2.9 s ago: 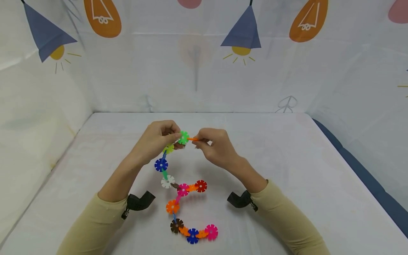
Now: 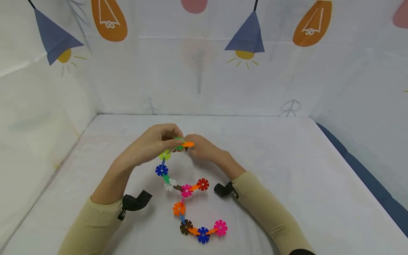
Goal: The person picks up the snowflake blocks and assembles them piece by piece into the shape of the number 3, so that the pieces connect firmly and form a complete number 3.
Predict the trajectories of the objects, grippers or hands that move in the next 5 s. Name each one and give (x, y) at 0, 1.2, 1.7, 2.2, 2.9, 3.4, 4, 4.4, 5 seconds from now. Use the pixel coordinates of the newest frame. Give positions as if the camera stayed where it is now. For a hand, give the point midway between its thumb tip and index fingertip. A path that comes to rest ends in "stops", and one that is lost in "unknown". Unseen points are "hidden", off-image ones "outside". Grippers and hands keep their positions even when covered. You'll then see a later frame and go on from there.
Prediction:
multicolored snowflake block chain: (178, 188) (184, 190) (185, 187) stops
orange snowflake block: (188, 145) (187, 140) (185, 137) (186, 136) (189, 136) stops
brown snowflake block: hidden (186, 156) (191, 143) (196, 136) stops
left hand: (181, 144) (178, 141) (177, 138) (177, 136) (181, 136) stops
right hand: (185, 148) (188, 157) (193, 145) (199, 137) (201, 134) (199, 133) (198, 134) stops

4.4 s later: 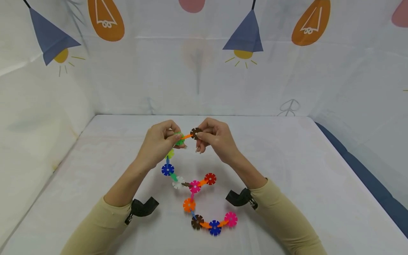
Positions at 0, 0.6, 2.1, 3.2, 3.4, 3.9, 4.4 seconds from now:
multicolored snowflake block chain: (186, 185) (185, 185) (186, 183) (178, 182) (181, 178) (199, 165) (210, 150)
orange snowflake block: (187, 137) (187, 138) (185, 134) (183, 132) (178, 127) (178, 123) (172, 138)
brown snowflake block: (196, 134) (196, 135) (194, 131) (190, 129) (185, 124) (183, 126) (176, 144)
left hand: (181, 137) (181, 137) (180, 133) (176, 130) (173, 125) (169, 121) (170, 125)
right hand: (197, 135) (197, 136) (206, 129) (183, 184) (187, 184) (202, 169) (215, 148)

